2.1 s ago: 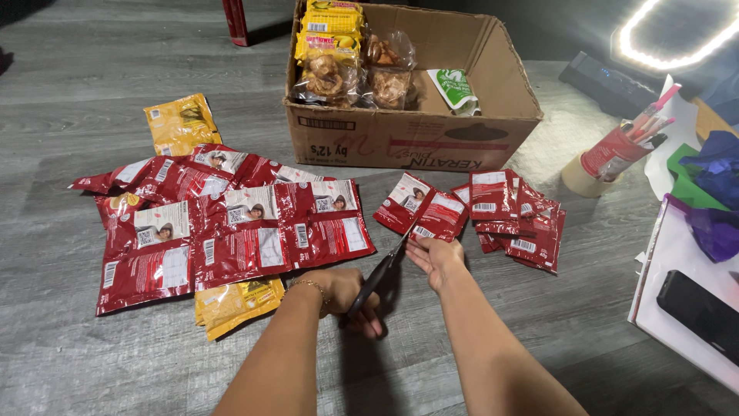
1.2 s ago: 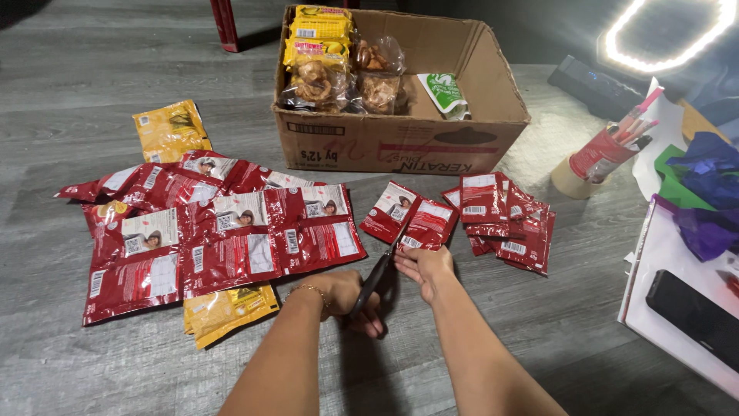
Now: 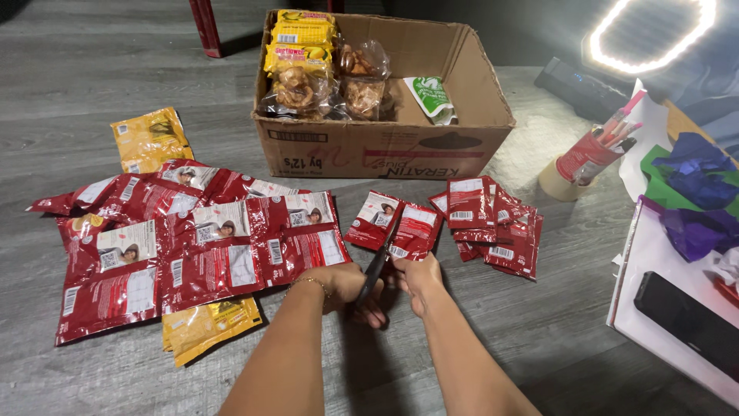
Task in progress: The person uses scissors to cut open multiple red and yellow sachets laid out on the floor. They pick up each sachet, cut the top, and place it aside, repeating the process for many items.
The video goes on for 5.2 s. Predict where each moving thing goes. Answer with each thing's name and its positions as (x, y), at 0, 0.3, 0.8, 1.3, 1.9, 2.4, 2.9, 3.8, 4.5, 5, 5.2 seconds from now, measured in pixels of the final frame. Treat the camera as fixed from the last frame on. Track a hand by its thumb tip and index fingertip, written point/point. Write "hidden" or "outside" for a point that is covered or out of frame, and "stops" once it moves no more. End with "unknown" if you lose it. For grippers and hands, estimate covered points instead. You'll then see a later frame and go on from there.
black-handled scissors: (380, 260) (380, 259) (381, 255) (373, 244) (324, 260) (350, 259) (340, 242) (268, 235) (346, 301) (338, 301) (328, 310)
red sachet with barcode: (415, 233) (416, 233) (415, 232) (411, 231) (364, 233) (407, 233) (453, 231) (450, 256) stops
red sachet with portrait: (373, 221) (374, 220) (370, 224) (362, 216) (381, 199) (404, 194) (450, 191) (444, 214) stops
long strip of red sachets: (209, 255) (209, 255) (209, 255) (209, 255) (209, 255) (209, 255) (209, 255) (217, 260) (251, 249) (267, 251) (262, 247)
left hand: (379, 292)/(378, 307) (379, 290)/(382, 303) (385, 285)/(394, 292) (378, 271)/(385, 284) (328, 288)/(329, 301) (344, 292)/(344, 299) (344, 275)/(346, 283) (284, 259)/(271, 263) (373, 329)/(376, 327) (362, 317)/(373, 326) (354, 332)/(365, 341)
right hand: (395, 258)/(398, 249) (395, 259)/(399, 248) (400, 258)/(400, 249) (398, 256)/(405, 242) (370, 239)/(392, 242) (409, 227)/(416, 225) (459, 221)/(500, 215) (338, 228)/(339, 221) (383, 199)/(377, 203) (360, 243)/(359, 246) (337, 243)/(341, 248)

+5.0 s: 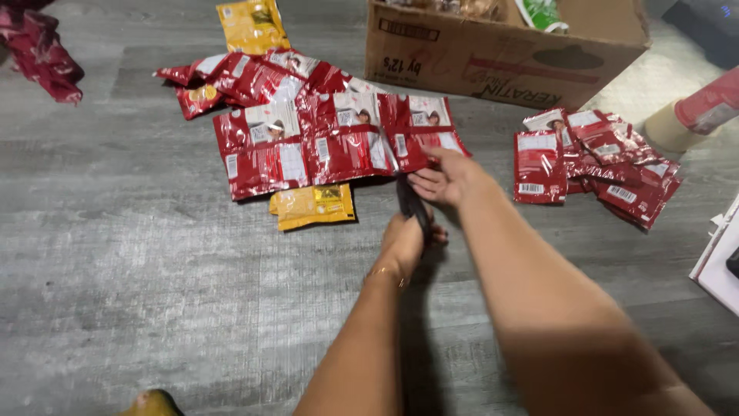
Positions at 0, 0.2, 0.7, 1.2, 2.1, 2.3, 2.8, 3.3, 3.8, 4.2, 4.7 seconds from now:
black-handled scissors: (408, 194) (400, 199) (399, 219) (405, 228) (398, 211) (404, 216) (402, 199) (400, 201) (400, 187) (399, 191) (393, 177)
long strip of red sachets: (346, 139) (341, 135) (332, 132) (333, 126) (337, 133) (338, 136) stops
left hand: (429, 210)/(436, 222) (422, 219)/(428, 231) (420, 229)/(431, 241) (425, 240)/(438, 251) (419, 231)/(424, 244) (425, 235)/(429, 252) (425, 200)/(432, 229) (421, 227)/(426, 237) (422, 197)/(424, 219) (417, 214)/(421, 223) (416, 196)/(420, 207)
right hand: (427, 152)/(424, 156) (405, 149)/(405, 156) (405, 133)/(403, 133) (401, 131)/(408, 123) (412, 152)/(405, 152) (408, 154)/(402, 156) (406, 165)/(400, 170) (405, 169)/(395, 173) (405, 171)/(397, 176) stops

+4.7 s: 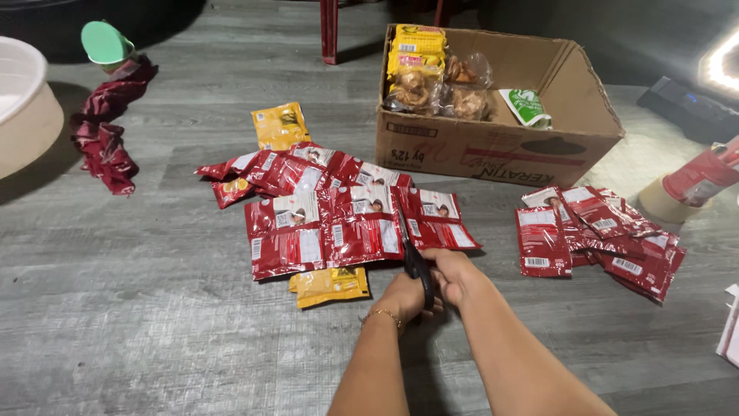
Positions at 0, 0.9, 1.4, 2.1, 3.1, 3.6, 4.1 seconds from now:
black-handled scissors: (413, 257) (405, 245) (405, 244) (413, 300) (441, 313) (441, 316) (453, 305)
long strip of red sachets: (361, 224) (357, 226) (322, 234) stops
red sachet with barcode: hidden hidden (447, 239) (487, 229) (492, 226) (491, 237) (489, 241)
red sachet with portrait: hidden hidden (432, 209) (445, 219) (449, 216) (448, 228) (446, 231)
left hand: (436, 274)/(441, 285) (424, 272)/(413, 282) (422, 274)/(409, 281) (423, 335)/(431, 346) (445, 345)/(443, 363) (446, 354)/(443, 369) (458, 342)/(457, 355)
right hand: (422, 252)/(417, 257) (422, 254)/(419, 254) (427, 256)/(423, 258) (480, 251)/(474, 249) (483, 245)/(484, 244) (478, 262)/(487, 258) (476, 263)/(471, 263)

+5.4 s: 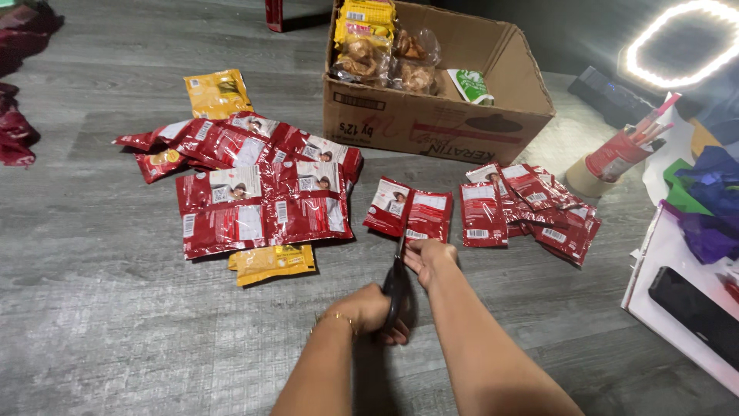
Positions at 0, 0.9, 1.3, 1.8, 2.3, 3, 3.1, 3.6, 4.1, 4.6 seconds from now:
black-handled scissors: (396, 275) (397, 262) (394, 266) (399, 259) (397, 253) (339, 222) (337, 219) (347, 228) (344, 218) (263, 195)
long strip of red sachets: (264, 208) (264, 208) (264, 208) (264, 208) (264, 208) (264, 208) (264, 208) (264, 208) (264, 208) (247, 207)
red sachet with barcode: (428, 218) (425, 225) (426, 228) (424, 229) (423, 232) (395, 230) (391, 227) (382, 232) (497, 175) (507, 174)
red sachet with portrait: (388, 207) (385, 212) (384, 217) (383, 219) (366, 221) (366, 221) (366, 221) (373, 268) hidden hidden
left hand: (409, 302)/(405, 321) (403, 289)/(400, 304) (395, 296)/(397, 304) (410, 280)/(406, 291) (406, 281)/(411, 295) (346, 258)/(328, 261) (341, 259)/(325, 261) (352, 262)/(335, 266) (352, 253)/(334, 253) (286, 229)/(270, 234)
right hand: (414, 243)/(413, 241) (411, 251)/(410, 249) (413, 256)/(410, 253) (413, 260)/(411, 257) (414, 264)/(410, 264) (381, 254)/(384, 250) (378, 248)/(387, 253) (396, 254)/(410, 236) (493, 196)/(490, 194) (343, 220)/(354, 221)

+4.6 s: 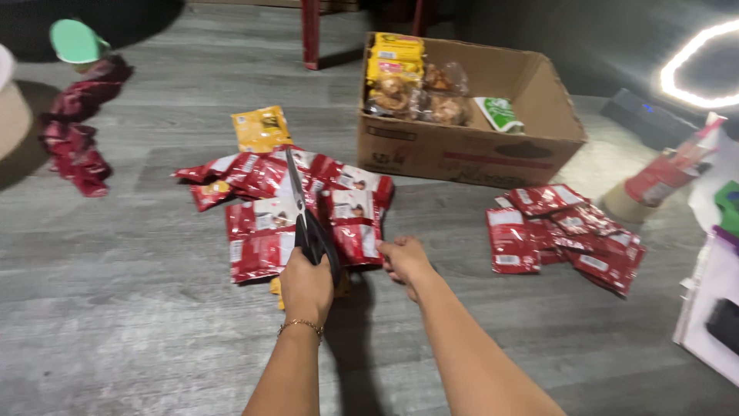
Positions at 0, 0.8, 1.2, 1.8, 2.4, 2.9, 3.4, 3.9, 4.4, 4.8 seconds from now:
black-handled scissors: (306, 222) (375, 233) (409, 211) (277, 138) (452, 317) (455, 326) (465, 314) (467, 303) stops
long strip of red sachets: (294, 235) (380, 223) (419, 212) (446, 161) (410, 217) stops
left hand: (328, 254)/(311, 259) (393, 266)/(372, 264) (424, 250)/(397, 238) (314, 169)/(298, 162) (460, 354)/(462, 365) (461, 361)/(460, 375) (471, 343)/(473, 358) (473, 339)/(478, 354) (471, 337)/(479, 348) (475, 345)/(475, 355)
right hand: (379, 245)/(389, 246) (450, 229)/(461, 215) (507, 221)/(519, 210) (552, 201)/(573, 202) (489, 268)/(483, 266) (485, 265)/(482, 267) (483, 270)/(478, 267) (487, 265)/(481, 262) (478, 267)/(478, 268) (479, 270)/(476, 270)

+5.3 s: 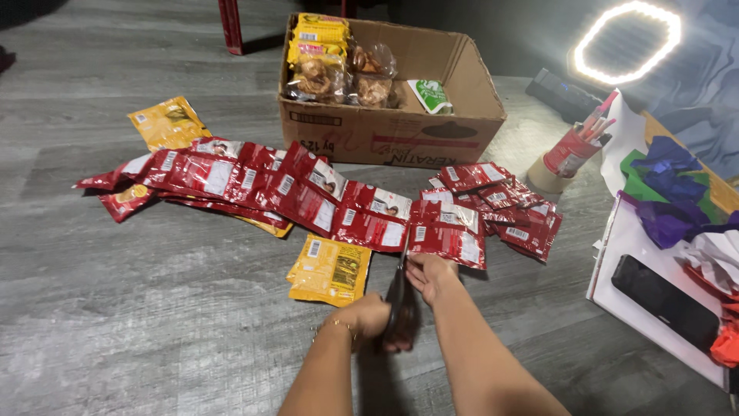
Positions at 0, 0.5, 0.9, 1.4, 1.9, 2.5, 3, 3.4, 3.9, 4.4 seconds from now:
black-handled scissors: (398, 285) (395, 273) (398, 265) (399, 257) (399, 249) (322, 233) (333, 286) (355, 300) (363, 296) (355, 297)
long strip of red sachets: (338, 207) (336, 203) (334, 202) (333, 203) (330, 195) (224, 217) stops
red twin sachet: (448, 232) (443, 230) (442, 230) (442, 232) (441, 232) (416, 215) (387, 213) (393, 210) (389, 215) (386, 214)
left hand: (409, 314)/(409, 329) (406, 302)/(406, 314) (412, 292)/(412, 301) (409, 281)/(413, 287) (407, 265)/(414, 274) (332, 235)/(342, 244) (345, 295)/(353, 304) (363, 326)/(367, 337) (366, 319)/(371, 335) (358, 329)/(364, 347)
right hand: (415, 255)/(414, 254) (412, 255)/(410, 254) (410, 257)/(411, 255) (411, 255)/(409, 258) (413, 260)/(409, 261) (420, 237)/(420, 237) (408, 220)/(398, 221) (402, 232)/(401, 230) (396, 235)/(395, 236) (395, 233)/(391, 234)

